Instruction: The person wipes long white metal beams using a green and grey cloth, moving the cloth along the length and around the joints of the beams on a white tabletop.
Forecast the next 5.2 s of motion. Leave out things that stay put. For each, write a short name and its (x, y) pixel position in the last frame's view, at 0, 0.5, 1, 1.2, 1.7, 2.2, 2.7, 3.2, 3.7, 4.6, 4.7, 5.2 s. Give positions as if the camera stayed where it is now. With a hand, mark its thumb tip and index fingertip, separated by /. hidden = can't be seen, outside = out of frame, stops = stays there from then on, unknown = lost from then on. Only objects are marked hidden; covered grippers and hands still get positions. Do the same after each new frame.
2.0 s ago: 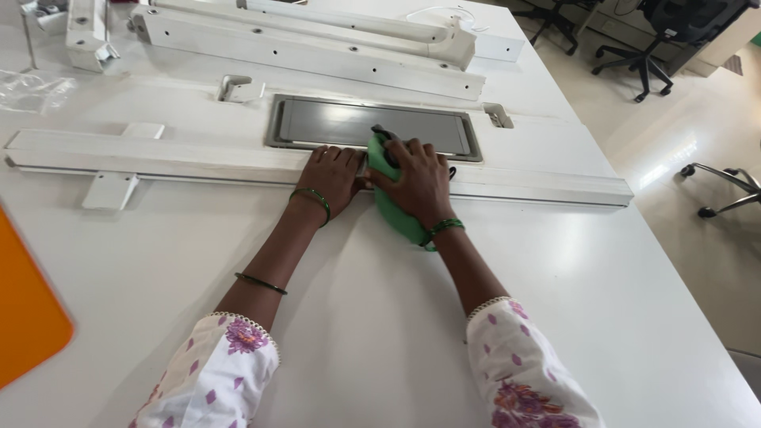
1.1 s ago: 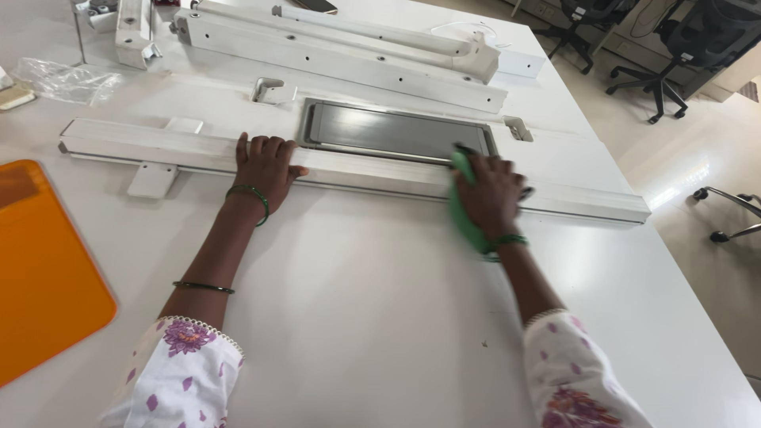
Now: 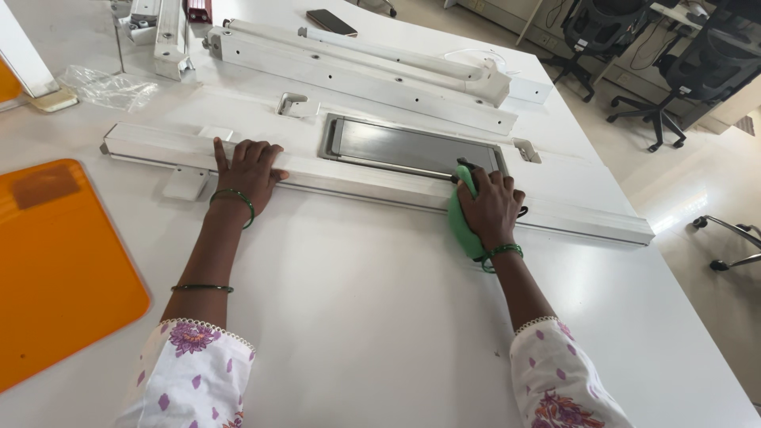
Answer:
green and grey cloth: (472, 214) (389, 201) (329, 196) (307, 179) (267, 169) (167, 154) (143, 151) (325, 175) (229, 160) (337, 182) (345, 182) (346, 188)
left hand: (280, 174)/(277, 148) (290, 170)/(281, 154) (335, 140)/(315, 112) (362, 166)/(354, 143) (322, 152)/(314, 144) (186, 121)/(175, 116) (195, 132)/(187, 126) (375, 168)/(368, 158) (252, 136)/(229, 122) (374, 152)/(358, 151) (374, 151)/(359, 151) (325, 139)/(314, 163)
right hand: (462, 185)/(474, 176) (376, 168)/(395, 155) (346, 136)/(357, 124) (393, 141)/(390, 157) (388, 143)/(385, 174) (386, 143)/(386, 173) (381, 142)/(387, 176) (388, 153)/(387, 172) (389, 158)/(390, 173) (396, 151)/(393, 167) (399, 144)/(396, 155) (327, 186)/(343, 148)

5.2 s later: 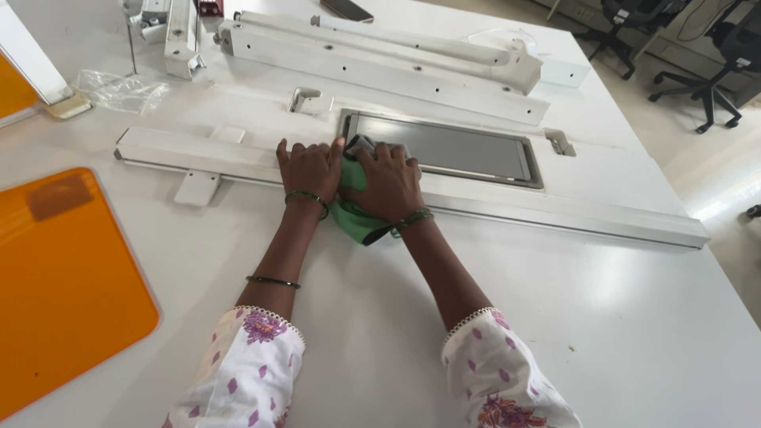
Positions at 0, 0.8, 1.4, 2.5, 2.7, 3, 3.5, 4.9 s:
green and grey cloth: (361, 193) (518, 212) (400, 191) (418, 197) (413, 194) (508, 208) (629, 225) (678, 235)
left hand: (339, 141)/(328, 165) (336, 149)/(322, 162) (333, 144)/(324, 162) (368, 163)/(357, 167) (362, 163)/(354, 166) (363, 162)/(354, 167) (372, 162)/(359, 167) (386, 166)/(372, 172)
right hand: (342, 191)/(358, 150) (494, 228)/(507, 176) (382, 209)/(390, 156) (399, 215)/(410, 160) (394, 213)/(404, 158) (486, 225)/(501, 169) (599, 242)/(623, 186) (656, 249)/(673, 198)

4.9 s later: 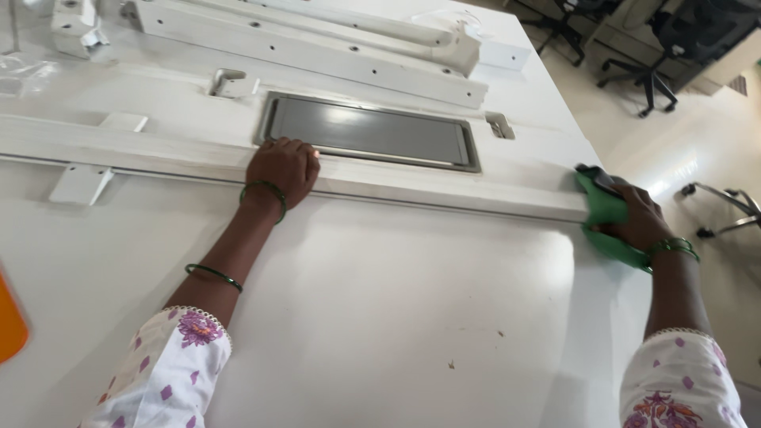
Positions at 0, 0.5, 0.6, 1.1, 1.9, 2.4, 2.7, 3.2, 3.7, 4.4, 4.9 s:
green and grey cloth: (610, 218) (568, 213) (536, 209) (373, 192) (491, 199) (405, 193) (338, 190) (253, 175) (425, 197) (320, 185) (136, 160)
left hand: (315, 155)/(303, 161) (320, 156)/(307, 160) (322, 153)/(307, 158) (321, 156)/(308, 160) (215, 138)/(208, 143) (223, 135)/(211, 144) (224, 141)/(212, 147) (220, 140)/(215, 143) (126, 140)/(106, 128) (45, 111)/(22, 126) (46, 112)/(51, 131)
right hand: (590, 232)/(605, 182) (550, 229)/(560, 175) (514, 229)/(524, 172) (354, 214)/(356, 156) (467, 215)/(482, 160) (385, 212)/(395, 154) (318, 208)/(322, 150) (229, 194)/(229, 131) (405, 218)/(416, 157) (300, 205)/(304, 148) (103, 174)/(105, 122)

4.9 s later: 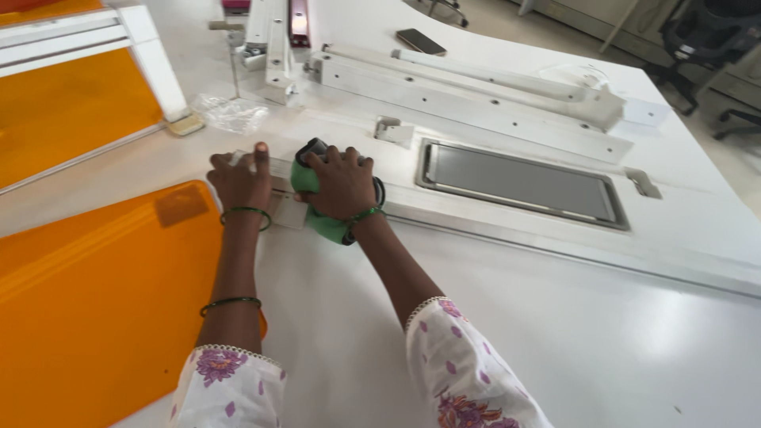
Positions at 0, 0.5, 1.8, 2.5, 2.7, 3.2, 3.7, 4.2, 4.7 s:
green and grey cloth: (325, 190) (311, 191) (351, 199) (316, 214) (319, 217) (316, 218) (457, 247) (411, 287) (538, 286)
left hand: (264, 147)/(254, 161) (281, 160)/(241, 151) (307, 169)/(301, 160) (284, 144)/(280, 150) (283, 138)/(286, 146) (286, 144)/(295, 150) (307, 175)/(299, 159) (403, 208)/(391, 176) (457, 220)/(430, 193)
right hand: (300, 200)/(308, 158) (292, 194)/(293, 157) (329, 211)/(347, 166) (282, 239)/(271, 220) (286, 239)/(273, 218) (278, 237)/(271, 220) (442, 270)/(435, 245) (372, 318)/(369, 274) (514, 294)/(505, 262)

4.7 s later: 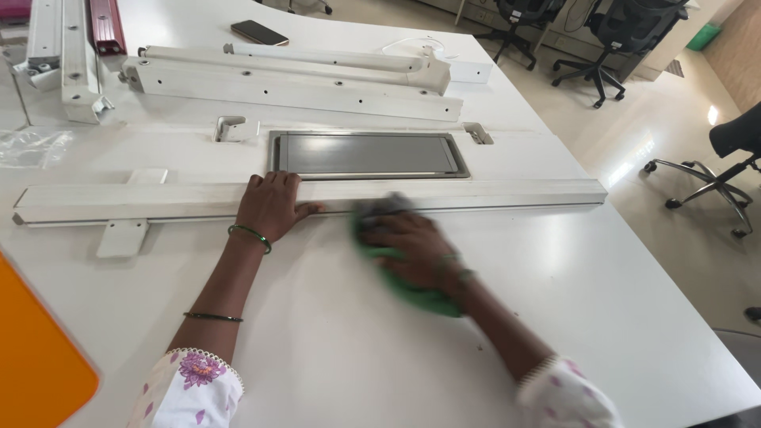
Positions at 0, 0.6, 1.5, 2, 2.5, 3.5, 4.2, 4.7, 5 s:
green and grey cloth: (402, 252) (580, 245) (385, 244) (499, 176) (412, 196) (456, 205) (428, 194) (380, 209) (253, 198)
long white metal beam with cross bracket: (327, 199) (324, 198) (327, 209) (346, 236) (339, 267) stops
left hand: (321, 209)/(291, 188) (305, 172)/(289, 196) (306, 184)/(295, 202) (316, 215)/(307, 227) (305, 226)/(291, 228) (310, 207)/(277, 185) (301, 211)/(275, 189) (263, 211)/(240, 186) (206, 216)/(167, 194)
right hand: (383, 265)/(370, 239) (552, 221)/(575, 221) (372, 217)/(376, 205) (509, 138)/(513, 135) (402, 167)/(408, 157) (440, 206)/(440, 198) (404, 207)/(403, 178) (358, 227)/(356, 192) (237, 205)/(225, 183)

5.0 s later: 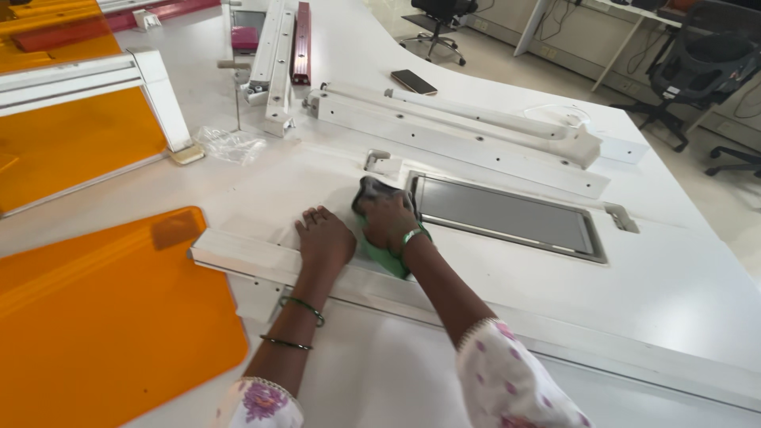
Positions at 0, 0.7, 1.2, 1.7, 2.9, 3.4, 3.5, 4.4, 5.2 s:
green and grey cloth: (383, 222) (367, 227) (654, 292) (481, 246) (605, 265) (532, 232) (571, 240) (510, 208) (671, 270)
left hand: (341, 229)/(315, 203) (343, 210)/(319, 191) (351, 229)/(331, 207) (387, 230)/(364, 205) (435, 247)/(415, 208) (445, 248)/(415, 204) (450, 241)/(417, 199) stops
right hand: (369, 226)/(361, 204) (351, 248)/(340, 216) (614, 290)/(618, 264) (452, 256)/(456, 225) (573, 253)/(587, 222) (508, 233)/(510, 208) (544, 235)/(550, 213) (480, 203)/(485, 185) (636, 248)/(654, 231)

